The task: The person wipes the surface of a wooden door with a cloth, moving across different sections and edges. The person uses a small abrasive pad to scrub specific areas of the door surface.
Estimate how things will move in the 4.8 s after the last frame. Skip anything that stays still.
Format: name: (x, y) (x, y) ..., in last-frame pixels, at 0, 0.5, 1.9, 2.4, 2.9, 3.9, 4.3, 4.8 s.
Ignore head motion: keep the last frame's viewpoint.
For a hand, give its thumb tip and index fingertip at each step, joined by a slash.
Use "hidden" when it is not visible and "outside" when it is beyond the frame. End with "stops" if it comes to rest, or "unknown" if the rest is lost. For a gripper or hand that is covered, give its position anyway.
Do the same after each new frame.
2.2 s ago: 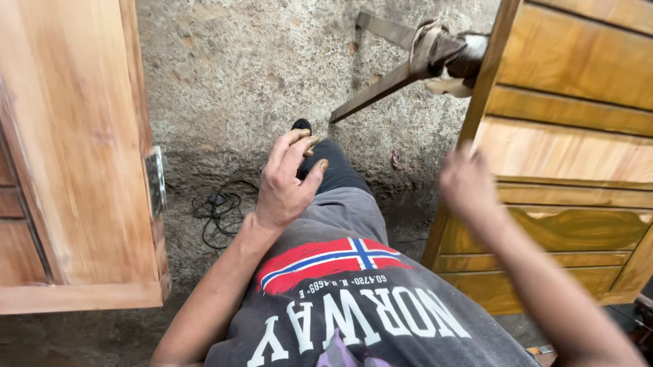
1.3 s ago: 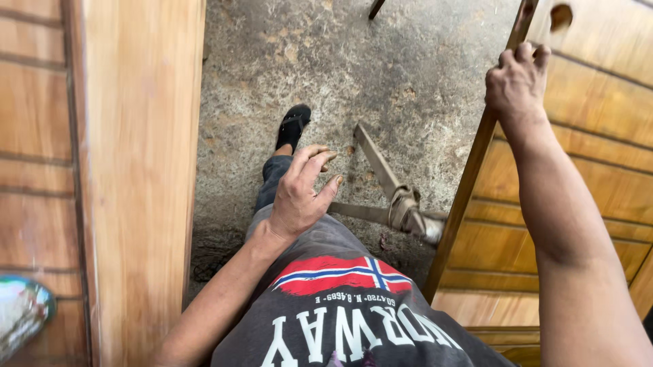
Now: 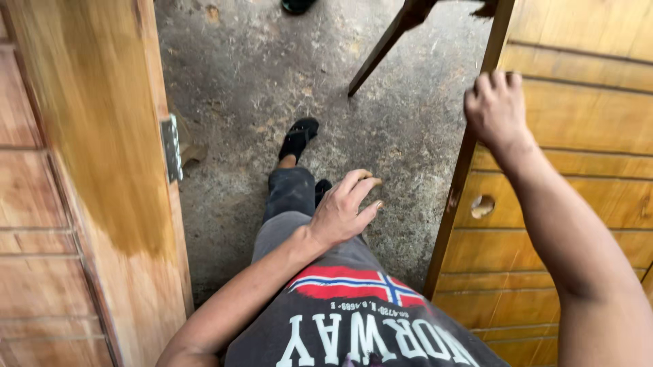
small stained brown cloth wad: hidden hidden (494, 78) outside outside outside (477, 75) (482, 73)
left hand: (378, 204)/(377, 180) (356, 133)/(351, 110) (471, 114)/(473, 92) outside outside outside (468, 82)/(472, 80) (469, 79)/(472, 80)
right hand: (476, 100)/(480, 97) outside (508, 87)/(511, 80) (538, 49)/(542, 39) (589, 25)/(594, 18) (585, 45)/(589, 36) (551, 176)/(555, 167) (491, 272)/(495, 267)

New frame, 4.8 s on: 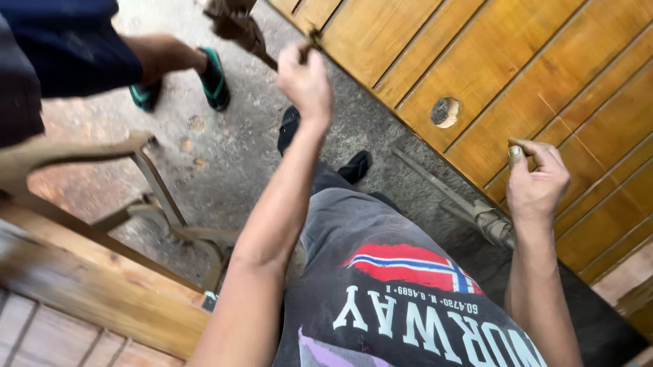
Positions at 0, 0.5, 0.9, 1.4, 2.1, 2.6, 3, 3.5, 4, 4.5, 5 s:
small stained brown cloth wad: (312, 40) (463, 146) (447, 130) (454, 36) (446, 136) (541, 154) (529, 171) (533, 172) (554, 153) (509, 164) (550, 134)
left hand: (309, 56)/(313, 53) (455, 152)/(457, 146) (431, 123)/(434, 114) (359, 15)/(358, 5) (391, 13)/(390, 8) (464, 104)/(460, 95) (470, 129)/(467, 121) (462, 110)/(462, 103) (469, 113)/(468, 105) (467, 123)/(466, 115) (472, 142)/(470, 132)
right hand: (517, 153)/(515, 146) (470, 183)/(494, 166) (450, 146)/(462, 138) (467, 38)/(461, 45) (444, 145)/(448, 143) (547, 155)/(543, 156) (534, 176)/(530, 179) (533, 176)/(529, 177) (546, 155)/(551, 155) (507, 182)/(507, 170) unknown

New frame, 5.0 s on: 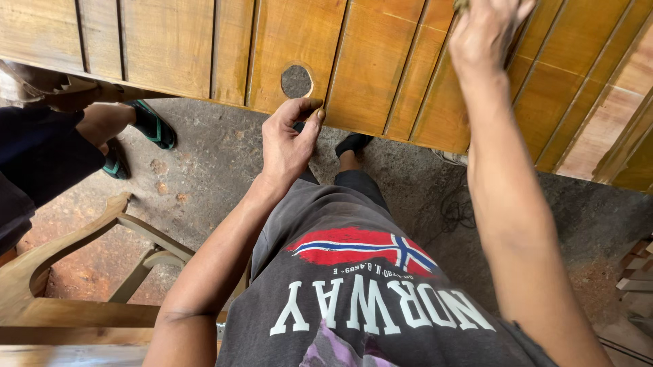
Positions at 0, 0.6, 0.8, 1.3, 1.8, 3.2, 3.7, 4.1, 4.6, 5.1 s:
small stained brown cloth wad: (428, 47) outside outside (450, 58) (449, 54) hidden hidden (431, 121) (422, 133) (432, 57)
left hand: (321, 112)/(318, 101) (324, 117)/(321, 107) (329, 114)/(326, 103) (311, 81)/(308, 70) (312, 66)/(310, 54) (311, 101)/(305, 90) (367, 167)/(358, 159) (376, 187)/(366, 180) (390, 199)/(380, 190) (397, 202)/(385, 194)

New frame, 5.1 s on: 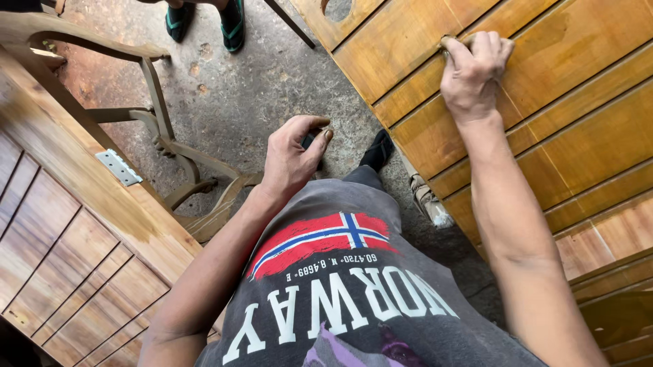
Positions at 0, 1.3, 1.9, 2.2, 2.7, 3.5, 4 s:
small stained brown cloth wad: (446, 44) (500, 266) (525, 260) (546, 327) outside (576, 333) (573, 326)
left hand: (327, 134)/(324, 121) (375, 126)/(379, 118) (377, 130)/(380, 121) (419, 167)/(421, 158) (505, 277)/(506, 262) (530, 315)/(532, 302) (552, 338)/(562, 318)
right hand: (440, 55)/(427, 64) (494, 255)/(494, 255) (516, 270)/(523, 265) (554, 332)/(558, 330) outside (572, 332)/(562, 330) (560, 329)/(583, 328)

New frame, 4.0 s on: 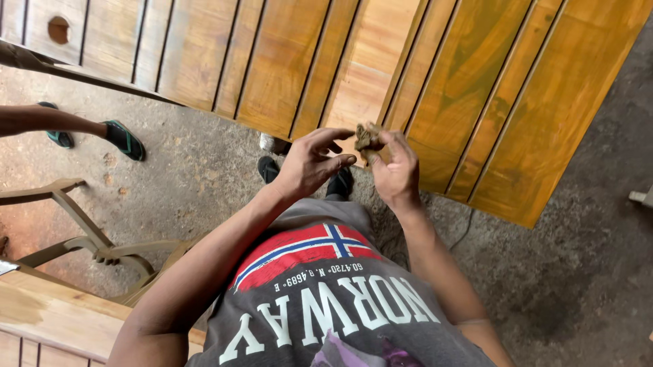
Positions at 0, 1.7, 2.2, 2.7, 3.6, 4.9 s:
small stained brown cloth wad: (367, 140) (424, 86) hidden hidden outside (508, 7)
left hand: (350, 159)/(348, 137) (378, 73)/(383, 40) (392, 78)/(378, 43) stops
right hand: (366, 151)/(369, 134) (403, 115)/(416, 94) unknown

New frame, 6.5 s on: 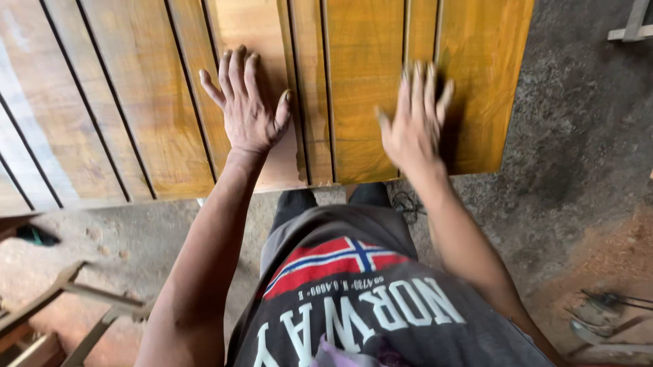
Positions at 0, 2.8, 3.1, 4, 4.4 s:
small stained brown cloth wad: (416, 70) outside outside hidden hidden
left hand: (288, 89)/(251, 54) (287, 92)/(248, 55) (285, 91)/(242, 54) (284, 91)/(237, 52) (288, 94)/(244, 56)
right hand: (375, 102)/(410, 63) outside outside unknown

